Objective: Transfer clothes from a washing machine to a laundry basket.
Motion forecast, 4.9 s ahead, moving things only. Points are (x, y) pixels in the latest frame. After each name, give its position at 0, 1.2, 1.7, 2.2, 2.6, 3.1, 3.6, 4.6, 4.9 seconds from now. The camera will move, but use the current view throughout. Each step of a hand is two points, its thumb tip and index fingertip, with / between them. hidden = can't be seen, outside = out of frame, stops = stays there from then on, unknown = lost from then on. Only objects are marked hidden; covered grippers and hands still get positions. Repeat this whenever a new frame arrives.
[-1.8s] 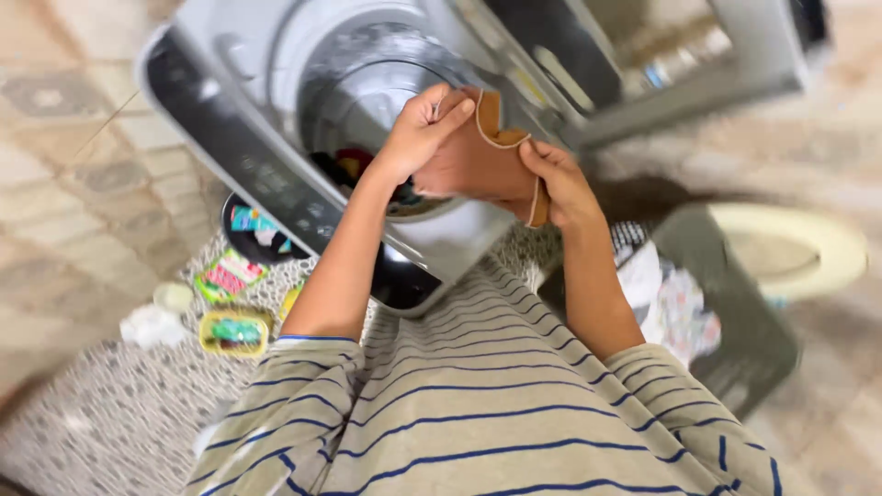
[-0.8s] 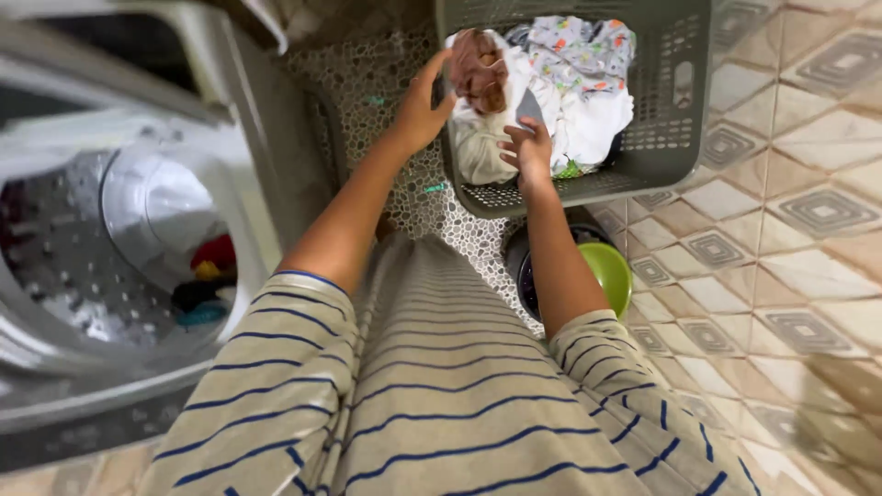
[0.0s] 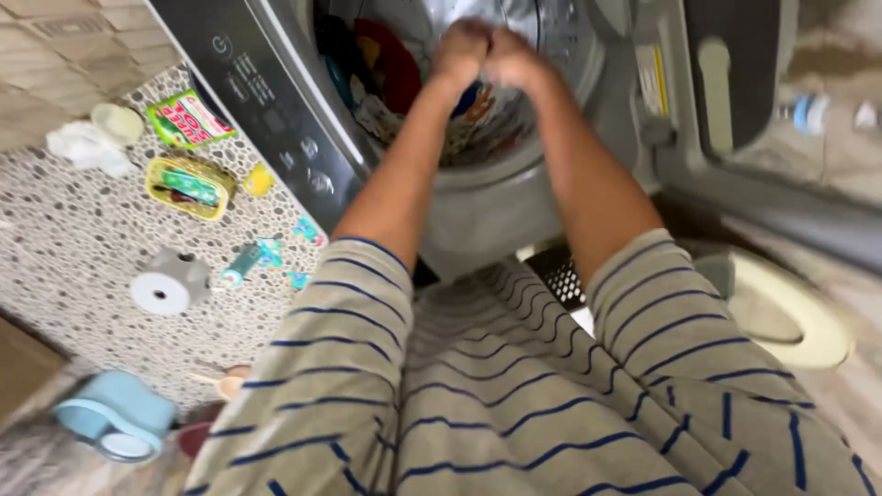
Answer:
cream printed garment with orange trim: (475, 117) (502, 98) (766, 267) (735, 335) (697, 355) (729, 343) (684, 306) (650, 383) (650, 383)
left hand: (479, 34)/(475, 26) (524, 131)/(517, 73) (737, 260)/(816, 159) (802, 248)/(801, 226) (708, 337)/(689, 319) (753, 233)/(738, 230) (665, 244)/(678, 209) (517, 130)/(523, 70) (414, 56)/(393, 14)
right hand: (481, 50)/(469, 45) (518, 125)/(523, 67) (824, 292)/(836, 261) (723, 373)/(753, 346) (712, 377)/(727, 354) (748, 401)/(746, 387) (689, 354)/(694, 361) (593, 171)/(625, 131) (421, 61)/(428, 37)

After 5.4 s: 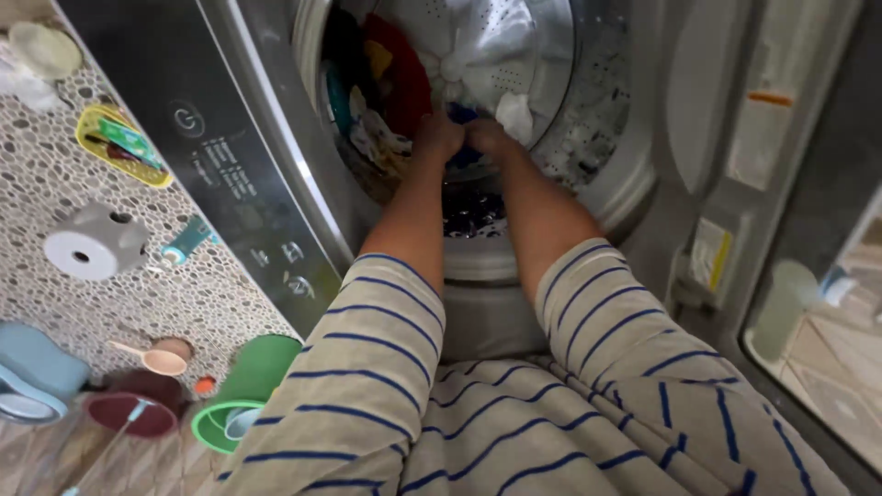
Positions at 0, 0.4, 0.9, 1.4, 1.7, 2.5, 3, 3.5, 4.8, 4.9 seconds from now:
blue garment: (463, 135) (457, 156) (571, 197) (777, 312) (844, 371) (761, 360) (739, 343) stops
left hand: (461, 125)/(444, 106) (446, 118)/(426, 105) (585, 108)/(586, 110) (842, 279)/(789, 252) outside (813, 386)/(852, 360) (779, 337)/(812, 312) (750, 366)/(772, 334) (437, 162)/(424, 140) (435, 146)/(429, 144)
right hand: (459, 136)/(457, 134) (457, 145)/(461, 145) (670, 162)/(653, 106) (851, 356)/(858, 343) outside (808, 421)/(800, 410) (761, 376)/(777, 376) (731, 365)/(726, 348) (473, 168)/(470, 152) (477, 171)/(482, 161)

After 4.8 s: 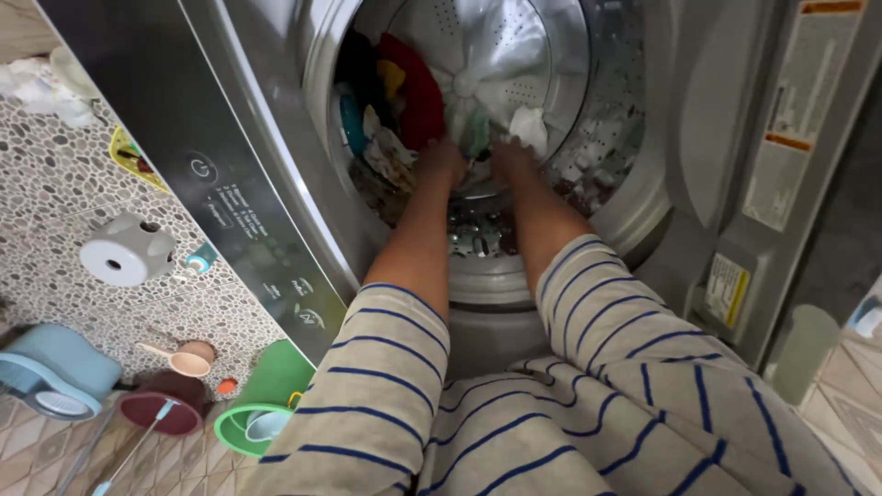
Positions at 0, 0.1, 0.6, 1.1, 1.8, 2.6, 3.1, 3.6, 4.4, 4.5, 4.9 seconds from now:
off-white faintly patterned garment: (478, 168) (481, 167) (547, 120) (712, 263) (773, 325) (742, 302) stops
plain white cloth: (528, 130) (528, 130) (528, 130) (528, 130) (528, 130) (528, 130) (528, 130) (506, 122) (473, 110) (460, 99) (625, 304)
left hand: (461, 165)/(447, 140) (459, 148)/(452, 144) (536, 175)/(541, 123) (697, 349)/(698, 308) (863, 379)/(843, 362) (866, 351)/(857, 320) (518, 259)/(528, 225) (480, 73)/(473, 66) (454, 103)/(452, 113) (443, 84)/(446, 99) (580, 207)/(634, 178)
right hand: (494, 168)/(491, 150) (498, 171)/(503, 160) (562, 161)/(573, 127) (871, 405)/(839, 384) (843, 403)/(836, 388) (800, 353)/(812, 341) (591, 322)/(584, 300) (500, 91)/(505, 94) (470, 91)/(473, 100) (477, 89)/(481, 103) (628, 318)/(644, 278)

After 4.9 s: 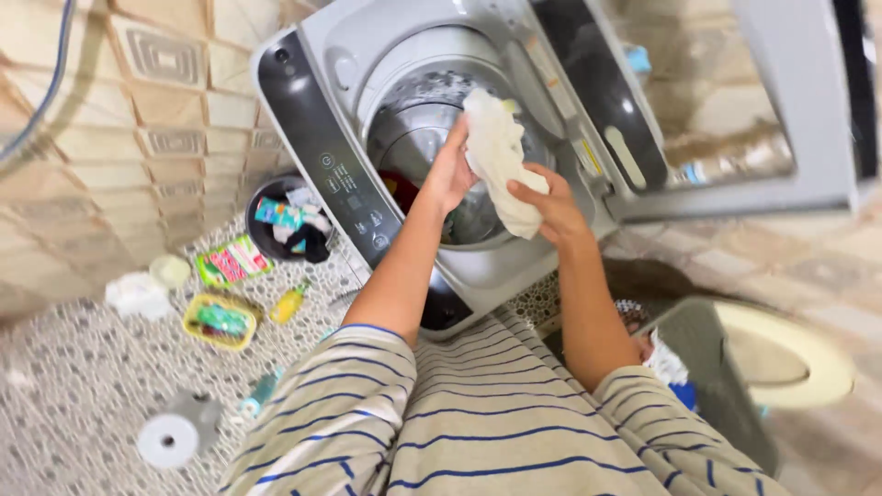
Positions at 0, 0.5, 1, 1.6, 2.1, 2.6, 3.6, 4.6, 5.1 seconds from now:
plain white cloth: (500, 160) (739, 276) (811, 357) (677, 315) (723, 388) stops
orange printed garment: hidden hidden hidden hidden hidden hidden (361, 211) (696, 303) (863, 430)
left hand: (462, 119)/(490, 121) (760, 259)/(738, 244) (803, 246)/(781, 249) (642, 266)/(639, 251) (674, 241)/(679, 228) (399, 143)/(401, 120) (326, 159)/(350, 164) (621, 267)/(609, 237) (833, 372)/(852, 348)
right hand: (514, 184)/(515, 166) (701, 290)/(686, 275) (851, 414)/(831, 385) (698, 367)/(698, 360) (709, 306)/(698, 298) (448, 127)/(442, 128) (381, 219)/(382, 222) (710, 267)/(686, 253) (816, 428)/(813, 414)

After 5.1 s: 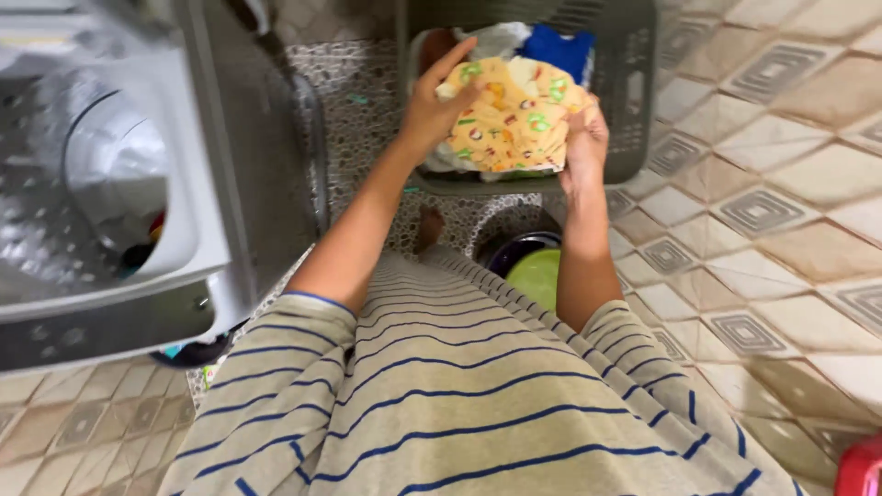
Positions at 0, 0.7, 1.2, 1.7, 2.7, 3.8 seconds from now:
orange printed garment: (513, 114) (546, 122) (533, 215) stops
cream garment with blue print: (203, 340) (203, 340) (203, 340) (203, 340) (195, 351) (233, 239)
left hand: (480, 83)/(475, 46) (446, 113)/(433, 94) (191, 243)/(165, 220) (110, 319)/(102, 327) (165, 342)/(198, 318) (207, 258)/(216, 195)
right hand: (569, 105)/(558, 97) (566, 156)/(575, 145) (212, 217)/(204, 201) (149, 302)/(142, 304) (162, 351)/(177, 342) (325, 291)/(289, 237)

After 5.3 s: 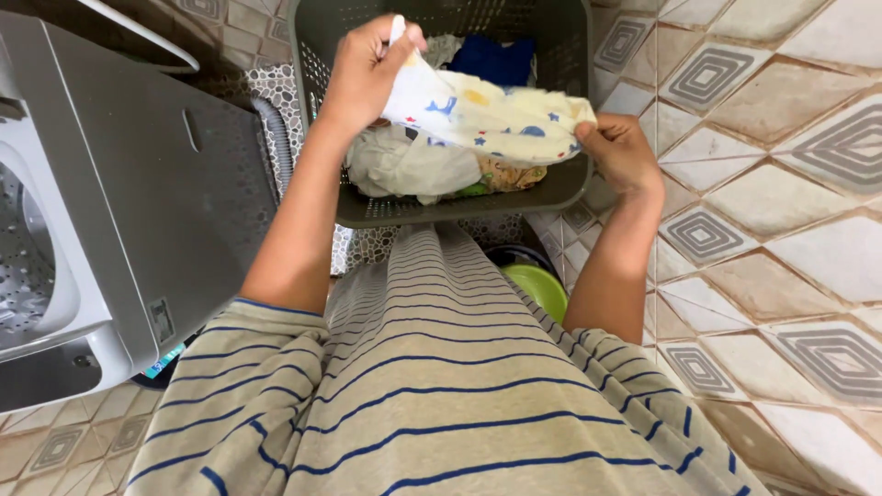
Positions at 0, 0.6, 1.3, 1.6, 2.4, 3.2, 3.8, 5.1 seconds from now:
cream garment with blue print: (482, 114) (463, 90) (419, 209) stops
mint garment with yellow spots: (276, 260) (276, 260) (276, 260) (276, 260) (276, 260) (102, 197) (284, 129) (525, 86)
left hand: (410, 25)/(408, 40) (404, 56)/(376, 30) (99, 296)/(100, 285) (147, 283)/(158, 280) (214, 323)/(224, 330) outside/(11, 233) outside unknown
right hand: (579, 121)/(570, 119) (545, 92)/(557, 74) (74, 284)/(72, 268) (109, 278)/(107, 271) (261, 292)/(274, 293) outside (166, 148)/(146, 104) (608, 85)/(630, 53)

